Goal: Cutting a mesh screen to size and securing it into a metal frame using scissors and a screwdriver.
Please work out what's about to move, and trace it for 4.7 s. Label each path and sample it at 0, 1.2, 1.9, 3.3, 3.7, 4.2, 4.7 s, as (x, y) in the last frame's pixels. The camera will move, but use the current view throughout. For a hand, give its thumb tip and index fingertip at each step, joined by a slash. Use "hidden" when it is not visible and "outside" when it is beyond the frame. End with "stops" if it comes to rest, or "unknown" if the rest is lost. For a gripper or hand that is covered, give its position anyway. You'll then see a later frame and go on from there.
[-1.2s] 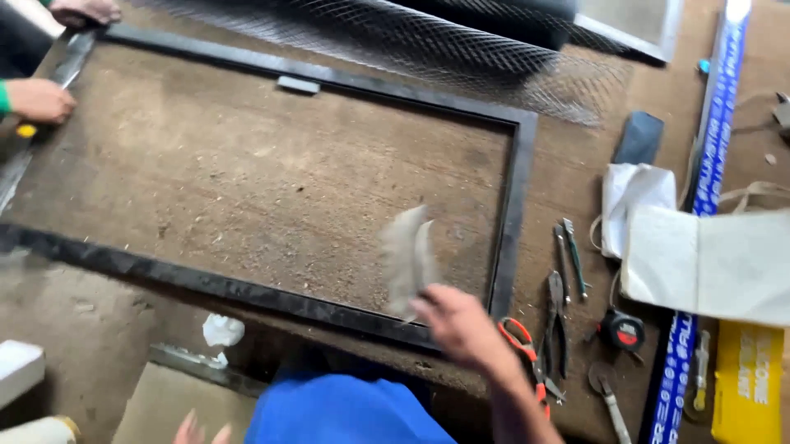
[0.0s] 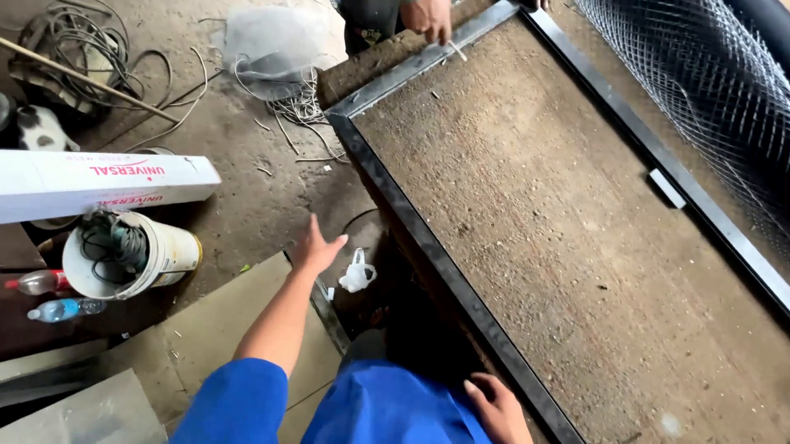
yellow and black screwdriver: (449, 43) (449, 43) (449, 43) (376, 61) (371, 45) (373, 49) (380, 61)
left hand: (345, 236)/(312, 216) (306, 111)/(309, 111) (328, 102)/(330, 103) (349, 102)/(350, 97) stops
right hand: (466, 384)/(470, 376) (422, 83)/(420, 86) (421, 68)/(417, 72) (365, 85)/(368, 100) (355, 62)/(373, 85) (356, 63)/(376, 81) (362, 72)/(371, 85)

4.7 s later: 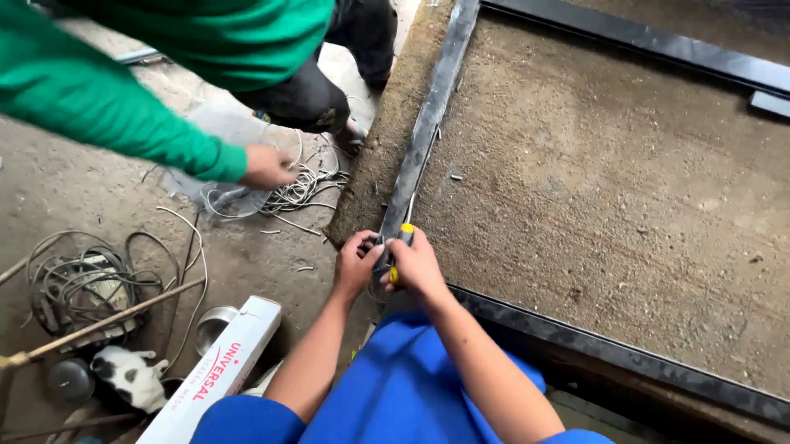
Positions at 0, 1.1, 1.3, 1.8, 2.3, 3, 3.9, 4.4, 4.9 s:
yellow and black screwdriver: (406, 233) (422, 239) (421, 238) (424, 230) (428, 234) (449, 254) (493, 276) (393, 217) (389, 205)
short grey spline strip: hidden hidden hidden hidden hidden hidden hidden (426, 136) outside
left hand: (380, 246)/(376, 237) (398, 191)/(407, 183) (413, 178)/(415, 174) (415, 166)/(413, 171) (424, 160)/(418, 161) (433, 172)/(428, 175) (434, 105)/(431, 108) (427, 138)/(416, 137) outside
right hand: (389, 242)/(397, 233) (393, 245)/(413, 222) (391, 247)/(409, 223) (390, 243)/(408, 219) (392, 245)/(409, 221) (402, 261)/(417, 236) (451, 279)/(473, 262) (388, 234)/(384, 197) (386, 218)/(388, 179)

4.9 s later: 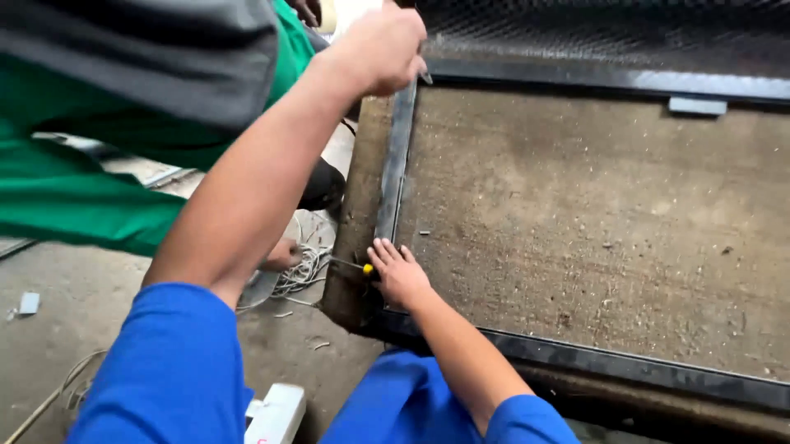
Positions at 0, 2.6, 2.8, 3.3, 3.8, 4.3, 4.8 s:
yellow and black screwdriver: (368, 269) (620, 226) stops
orange-handled scissors: hidden outside (722, 342) (661, 241) (678, 306) (644, 293) (457, 128)
short grey spline strip: (425, 74) hidden (520, 233) stops
left hand: (426, 70)/(413, 67) (546, 378)/(536, 361) (535, 391)/(526, 379) outside outside (410, 335)/(407, 324) (392, 186)/(391, 176)
right hand: (373, 280)/(369, 245) outside (720, 375)/(706, 369) (691, 269)/(682, 259) (714, 335)/(692, 321) (639, 316)/(632, 308) (446, 141)/(454, 124)

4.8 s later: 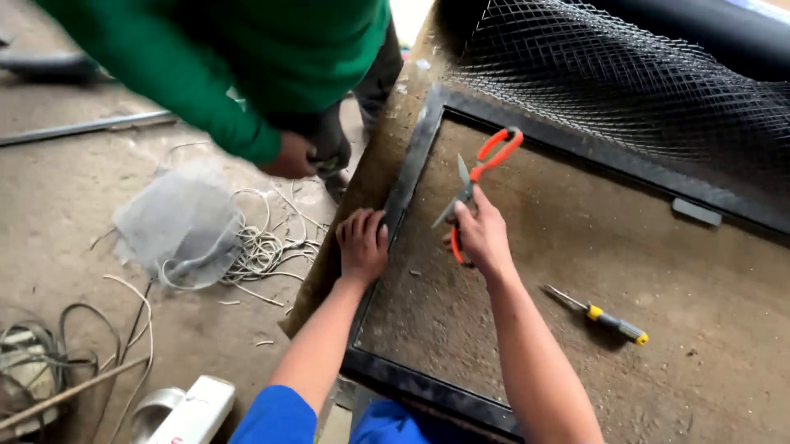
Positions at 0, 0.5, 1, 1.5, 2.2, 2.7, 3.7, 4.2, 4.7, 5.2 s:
orange-handled scissors: (469, 192) (446, 139) (435, 147) (430, 162) (422, 152) (435, 168) (429, 202) (426, 185) (425, 188) (425, 180)
left hand: (383, 226)/(383, 213) (383, 230)/(378, 212) (394, 245)/(375, 220) (393, 260)/(372, 235) (387, 252)/(372, 235) (381, 247)/(374, 232) stops
right hand: (456, 204)/(465, 185) (437, 149)/(449, 132) (426, 160)/(442, 149) (420, 177)/(425, 166) (428, 171)/(414, 169) (445, 177)/(434, 196) (431, 216)/(421, 213) (433, 200)/(417, 194) (432, 198)/(423, 200) (429, 190)/(425, 198)

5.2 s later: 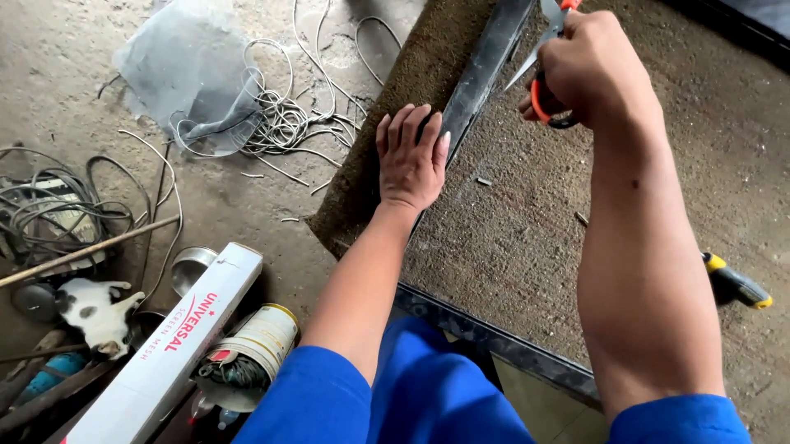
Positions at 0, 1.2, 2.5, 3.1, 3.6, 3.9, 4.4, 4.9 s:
orange-handled scissors: (554, 31) (588, 13) outside (606, 27) (577, 36) outside outside outside
right hand: (555, 52)/(544, 64) (561, 47)/(584, 11) (577, 47)/outside (585, 82)/(578, 88) (550, 73)/(548, 72) (554, 27)/outside outside outside

